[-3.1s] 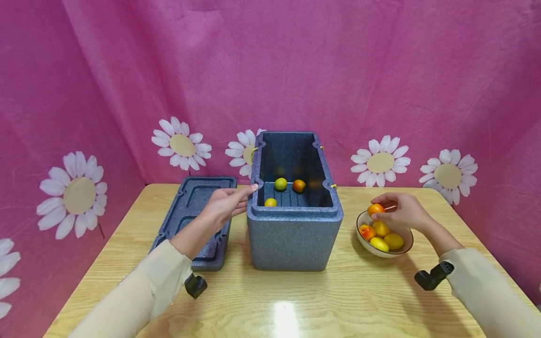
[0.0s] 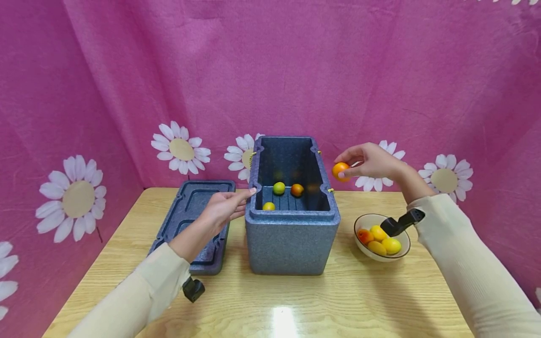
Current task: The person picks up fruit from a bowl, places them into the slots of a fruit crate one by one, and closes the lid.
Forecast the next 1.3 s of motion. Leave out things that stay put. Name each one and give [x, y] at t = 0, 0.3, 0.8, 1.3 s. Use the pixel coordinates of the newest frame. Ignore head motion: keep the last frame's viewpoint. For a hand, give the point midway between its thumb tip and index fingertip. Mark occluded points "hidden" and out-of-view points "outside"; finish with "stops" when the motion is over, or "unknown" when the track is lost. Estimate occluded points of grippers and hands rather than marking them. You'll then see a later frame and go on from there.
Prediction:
orange-red round fruit: [341, 171] [337, 166] [330, 157] [311, 151]
right hand: [338, 170] [335, 165] [327, 156] [310, 149]

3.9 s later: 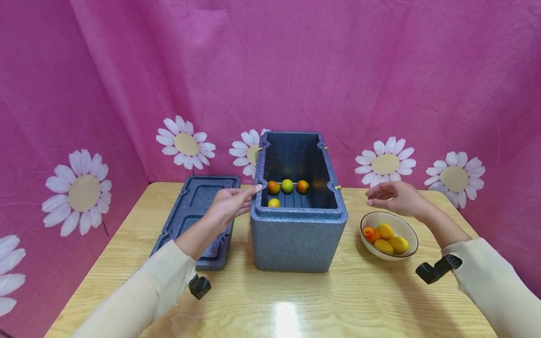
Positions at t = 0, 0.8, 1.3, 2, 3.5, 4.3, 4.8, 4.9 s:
yellow fruit with red blush: [384, 246] [384, 246] [382, 245] [383, 241] [367, 210] [360, 200] [360, 195] [360, 193]
right hand: [366, 200] [378, 236] [375, 243] [375, 236] [362, 207] [355, 199] [354, 193] [354, 192]

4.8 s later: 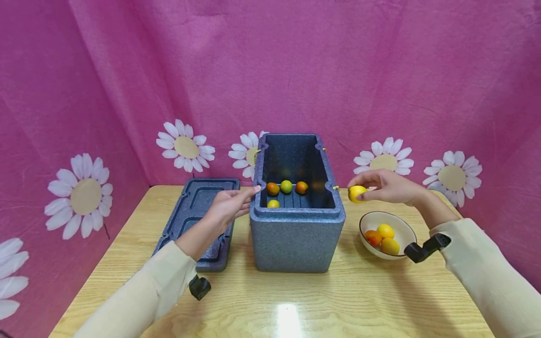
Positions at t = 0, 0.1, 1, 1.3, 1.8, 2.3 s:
yellow fruit with red blush: [358, 194] [358, 193] [349, 170] [342, 162] [332, 147] [311, 143]
right hand: [352, 193] [352, 192] [344, 169] [339, 161] [329, 146] [310, 140]

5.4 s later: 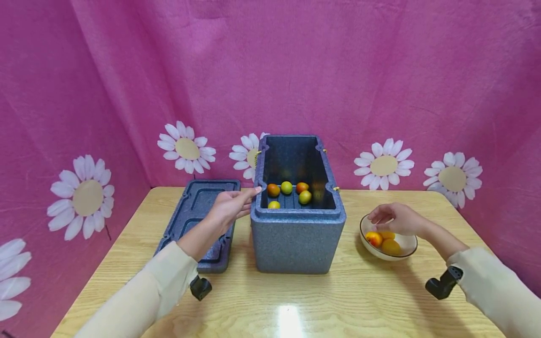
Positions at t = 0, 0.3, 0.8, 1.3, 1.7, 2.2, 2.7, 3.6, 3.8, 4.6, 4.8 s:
orange fruit with red streaks: [374, 239] [374, 239] [374, 241] [376, 238] [375, 229] [370, 221] [364, 212] [360, 192] [359, 190] [353, 179] [351, 177]
right hand: [369, 223] [372, 233] [370, 241] [369, 237] [369, 226] [366, 218] [360, 211] [356, 192] [355, 190] [348, 180] [346, 177]

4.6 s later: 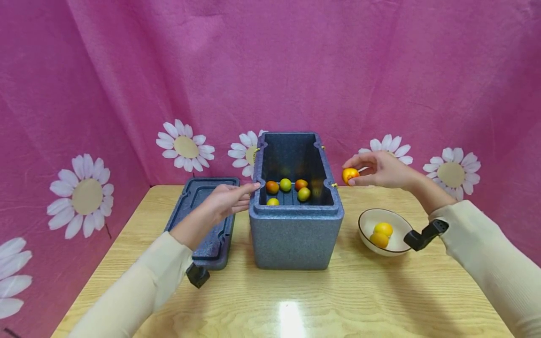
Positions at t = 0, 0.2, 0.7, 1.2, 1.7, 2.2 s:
orange fruit with red streaks: [351, 176] [348, 173] [339, 165] [324, 161] [314, 155] [297, 145]
right hand: [346, 177] [344, 174] [335, 167] [322, 162] [313, 156] [298, 145]

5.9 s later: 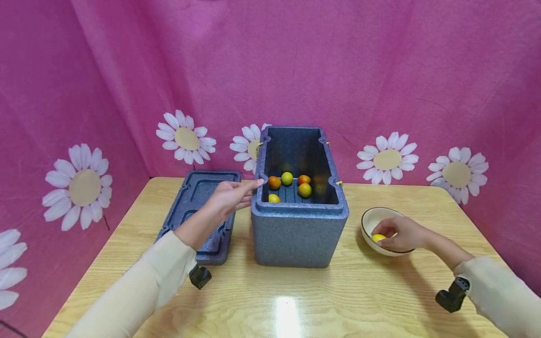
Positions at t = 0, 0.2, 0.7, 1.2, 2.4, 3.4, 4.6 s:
yellow oval fruit: [380, 238] [380, 239] [382, 240] [384, 240] [375, 213] [362, 193] [347, 160]
right hand: [374, 238] [372, 238] [375, 239] [377, 238] [368, 210] [357, 192] [343, 159]

